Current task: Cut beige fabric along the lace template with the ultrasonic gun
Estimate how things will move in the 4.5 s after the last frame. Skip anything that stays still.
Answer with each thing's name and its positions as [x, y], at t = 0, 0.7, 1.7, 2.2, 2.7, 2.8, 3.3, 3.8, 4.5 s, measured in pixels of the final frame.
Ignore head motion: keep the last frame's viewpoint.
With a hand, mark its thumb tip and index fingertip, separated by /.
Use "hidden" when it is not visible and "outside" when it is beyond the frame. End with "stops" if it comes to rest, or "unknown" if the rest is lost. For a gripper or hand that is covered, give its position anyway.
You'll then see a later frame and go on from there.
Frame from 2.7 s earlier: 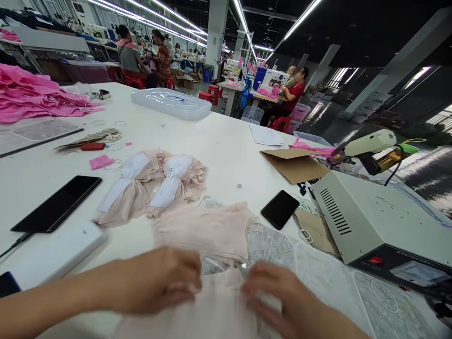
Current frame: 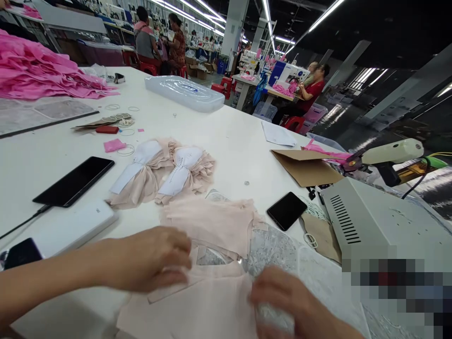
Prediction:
left hand: [191, 276]/[183, 275] [207, 220]/[218, 220] [216, 215]/[216, 219] [218, 223]/[234, 223] [198, 270]/[195, 283] [208, 240]/[209, 246] [217, 217]/[215, 220] [208, 240]/[215, 247] [210, 230]/[206, 236]
right hand: [251, 309]/[244, 299] [260, 231]/[252, 232] [258, 214]/[251, 213] [251, 230]/[246, 230] [253, 289]/[241, 275] [254, 249]/[245, 242] [246, 229]/[245, 235] [259, 249]/[251, 255] [259, 241]/[252, 246]

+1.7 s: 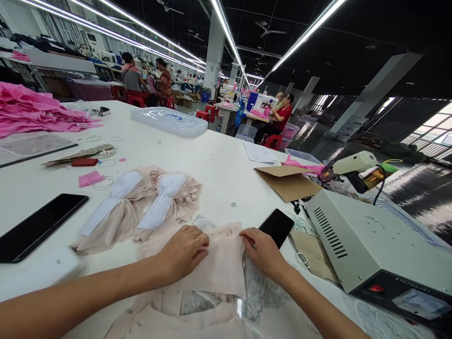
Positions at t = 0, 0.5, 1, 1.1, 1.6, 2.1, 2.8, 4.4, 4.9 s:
left hand: [203, 246]/[203, 251] [201, 260]/[219, 257] [180, 326]/outside [192, 282]/[195, 289] [204, 249]/[203, 253] [191, 282]/[200, 290] [196, 266]/[191, 276] unknown
right hand: [248, 239]/[240, 239] [239, 261]/[234, 261] outside/[230, 324] [244, 285]/[233, 278] [236, 259]/[235, 267] [249, 284]/[240, 294] [250, 274]/[243, 281] [245, 309]/[242, 312] [250, 247]/[248, 256]

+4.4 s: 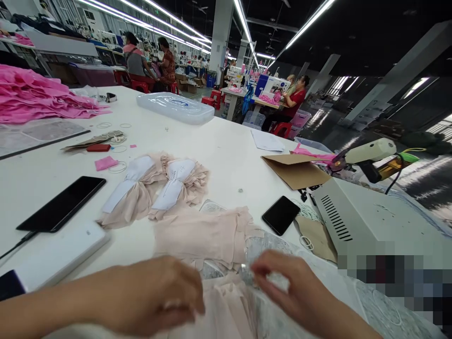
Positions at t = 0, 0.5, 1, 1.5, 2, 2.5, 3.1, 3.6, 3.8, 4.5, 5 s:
right hand: [251, 277]/[249, 279] [256, 228]/[254, 236] [243, 227]/[235, 220] [241, 226]/[238, 231] [246, 241]/[238, 244] [248, 314]/[234, 304] [247, 233]/[242, 239] [241, 222]/[236, 225] [244, 223]/[238, 226] [241, 224]/[234, 217] [241, 231]/[239, 234]

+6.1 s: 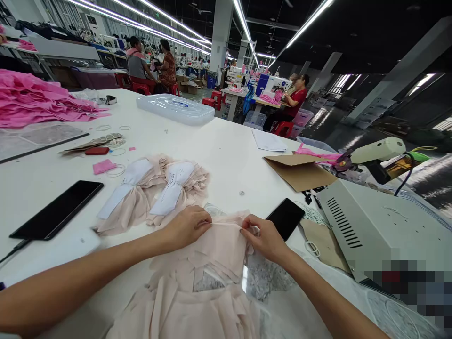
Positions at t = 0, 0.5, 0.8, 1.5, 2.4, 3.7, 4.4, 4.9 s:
single sheer beige fabric piece: hidden hidden [293, 315] [286, 298] [248, 262] [213, 246] [216, 245] hidden
left hand: [208, 222]/[208, 227] [211, 243]/[215, 249] [217, 257]/[223, 254] [275, 257]/[282, 263] [249, 216]/[253, 220] [178, 225]/[179, 229] [207, 234]/[212, 217] [216, 245]/[217, 221]
right hand: [243, 229]/[244, 233] [300, 323]/[302, 324] [307, 337]/outside [289, 269]/[294, 275] [254, 252]/[258, 227] [248, 235]/[257, 246] [241, 237]/[235, 222] [237, 250]/[230, 209]

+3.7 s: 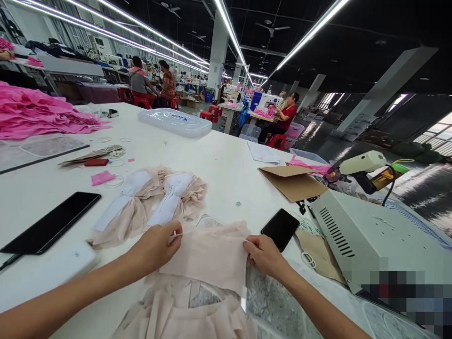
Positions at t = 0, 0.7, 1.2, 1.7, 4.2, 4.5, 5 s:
large stack of beige fabric pieces: [185, 318] [185, 318] [185, 318] [185, 318] [204, 271] [207, 286] [213, 333]
small stack of beige fabric pieces: [205, 256] [205, 256] [211, 263] [211, 264] hidden hidden hidden
left hand: [176, 237]/[177, 241] [205, 246]/[210, 229] [214, 257]/[215, 233] [217, 262]/[219, 237] [217, 262]/[211, 241] [218, 270]/[215, 254] [236, 316]/[237, 297]
right hand: [246, 247]/[254, 258] [238, 249]/[233, 234] [234, 263]/[228, 221] [240, 261]/[236, 245] [254, 311]/[252, 306] [218, 316]/[223, 321] [240, 313]/[237, 305]

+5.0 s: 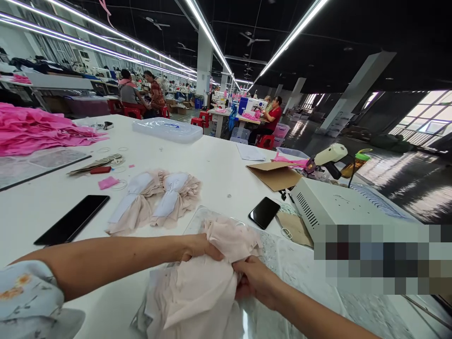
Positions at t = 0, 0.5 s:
large stack of beige fabric pieces: [210, 278] [227, 279]
left hand: [226, 261]/[228, 256] [234, 242]/[239, 250]

